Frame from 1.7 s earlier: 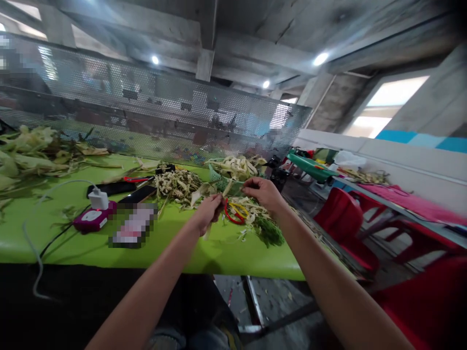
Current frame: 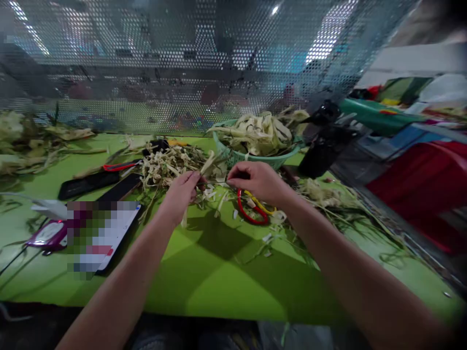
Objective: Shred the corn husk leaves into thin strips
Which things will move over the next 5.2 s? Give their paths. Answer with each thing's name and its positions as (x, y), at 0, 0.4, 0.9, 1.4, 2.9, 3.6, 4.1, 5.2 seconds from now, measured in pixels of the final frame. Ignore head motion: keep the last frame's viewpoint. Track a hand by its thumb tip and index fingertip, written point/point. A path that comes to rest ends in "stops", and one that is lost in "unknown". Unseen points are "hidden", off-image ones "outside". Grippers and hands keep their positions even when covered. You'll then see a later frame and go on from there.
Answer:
bundle of corn husk strips: (201, 175) (172, 162) (168, 162) (191, 175) (200, 174) (220, 190) (201, 174) (219, 191)
left hand: (202, 171)/(204, 182) (172, 158)/(176, 168) (169, 157)/(173, 168) (195, 169)/(196, 180) (202, 172)/(204, 184) (219, 198)/(225, 203) (199, 175)/(201, 183) (219, 197)/(224, 201)
right hand: (228, 179)/(229, 180) (303, 194)/(295, 188) (216, 208)/(214, 209) (215, 185)/(218, 182) (217, 180)/(221, 182) (224, 180)/(225, 183) (211, 185)/(210, 191) (221, 183)/(222, 187)

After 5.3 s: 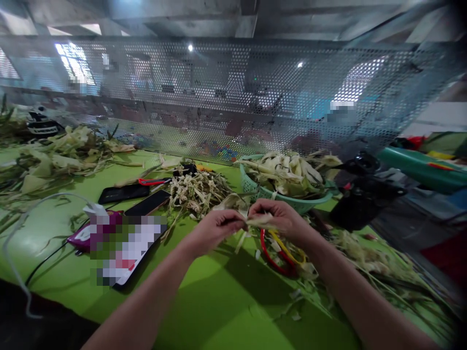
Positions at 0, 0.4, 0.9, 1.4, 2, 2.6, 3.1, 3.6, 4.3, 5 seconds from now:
bundle of corn husk strips: (248, 222) (233, 202) (237, 208) (227, 229) (225, 251) (220, 243) (222, 244) (228, 248) (235, 251) (230, 248)
left hand: (245, 225)/(248, 229) (229, 205)/(231, 208) (230, 212)/(235, 213) (233, 215)/(232, 225) (238, 213)/(232, 218) (237, 224)/(236, 221) (239, 219)/(235, 220) (240, 219)/(232, 218) (233, 223)/(235, 217) (231, 217)/(236, 216)
right hand: (249, 217)/(249, 220) (237, 214)/(243, 222) (240, 211)/(241, 218) (243, 213)/(245, 213) (238, 217)/(241, 221) (245, 219)/(248, 224) (243, 216)/(239, 212) (241, 223)/(240, 225) (242, 222)/(240, 222) (241, 218)/(239, 213)

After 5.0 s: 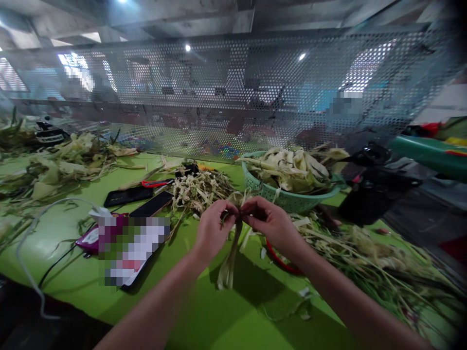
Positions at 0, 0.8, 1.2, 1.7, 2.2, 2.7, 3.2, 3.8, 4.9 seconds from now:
bundle of corn husk strips: (233, 247) (238, 251) (238, 253) (238, 252) (239, 249) (238, 248) (236, 239) (227, 241) (220, 239)
left hand: (233, 216)/(239, 214) (235, 215)/(240, 215) (238, 217)/(241, 216) (238, 216)/(240, 215) (235, 217)/(238, 214) (236, 215)/(237, 214) (229, 204)/(223, 213) (224, 199)/(221, 206) (224, 199)/(220, 208)
right hand: (244, 216)/(242, 211) (243, 217)/(240, 215) (244, 219)/(241, 216) (243, 219)/(240, 216) (249, 216)/(250, 213) (248, 216)/(250, 215) (249, 215)/(251, 215) (242, 213)/(246, 216) (241, 213)/(246, 216)

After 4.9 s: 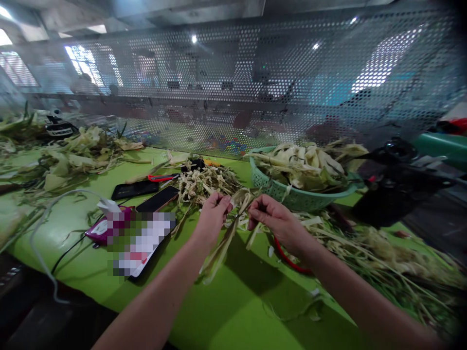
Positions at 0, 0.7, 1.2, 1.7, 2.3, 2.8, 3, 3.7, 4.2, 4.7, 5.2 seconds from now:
bundle of corn husk strips: (228, 236) (242, 247) (242, 247) (242, 247) (240, 247) (241, 247) (241, 246) (245, 247) (245, 245) (246, 242) (238, 231)
left hand: (232, 196)/(228, 204) (257, 218)/(247, 212) (251, 213)/(246, 213) (248, 210)/(243, 211) (244, 213)/(243, 212) (247, 217)/(243, 211) (244, 216)/(249, 212) (249, 214)/(246, 217) (249, 220)/(241, 214) (244, 208)/(243, 212) (232, 198)/(229, 203)
right hand: (250, 210)/(255, 213) (251, 209)/(252, 210) (255, 207)/(248, 203) (252, 212)/(249, 211) (252, 215)/(248, 214) (250, 213)/(249, 215) (250, 213)/(250, 217) (254, 211)/(252, 213) (252, 212)/(249, 214) (251, 210)/(252, 215) (253, 209)/(256, 211)

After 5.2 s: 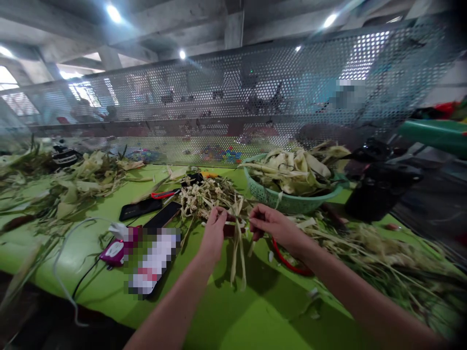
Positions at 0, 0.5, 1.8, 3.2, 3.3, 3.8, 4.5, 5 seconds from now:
bundle of corn husk strips: (238, 241) (228, 242) (234, 244) (231, 242) (231, 242) (230, 242) (232, 242) (228, 240)
right hand: (249, 219)/(252, 220) (244, 223)/(239, 220) (248, 216)/(245, 217) (249, 221)/(245, 221) (250, 221)/(247, 222) (253, 216)/(250, 216) (251, 218)/(251, 220) (296, 231)/(299, 235)

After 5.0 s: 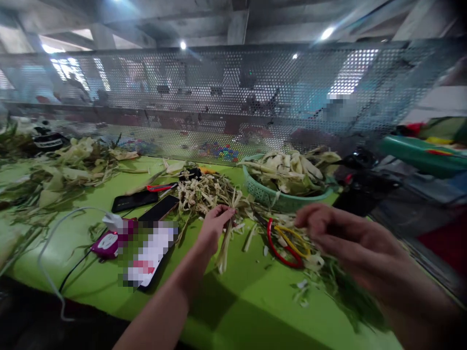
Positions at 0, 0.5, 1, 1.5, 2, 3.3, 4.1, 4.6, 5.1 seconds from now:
bundle of corn husk strips: (228, 233) (226, 233) (227, 232) (224, 228) (224, 229) (236, 243) (229, 236) (230, 236) (237, 243)
scissors with red and yellow handles: (283, 241) (283, 241) (276, 237) (284, 244) (270, 240) (274, 241) (272, 237) stops
left hand: (236, 208)/(234, 213) (236, 212)/(233, 212) (235, 209)/(233, 210) (234, 207)/(232, 208) (230, 209)/(229, 206) (244, 217)/(243, 215) (233, 208)/(232, 209) (233, 209)/(231, 209) (237, 217)/(237, 214)

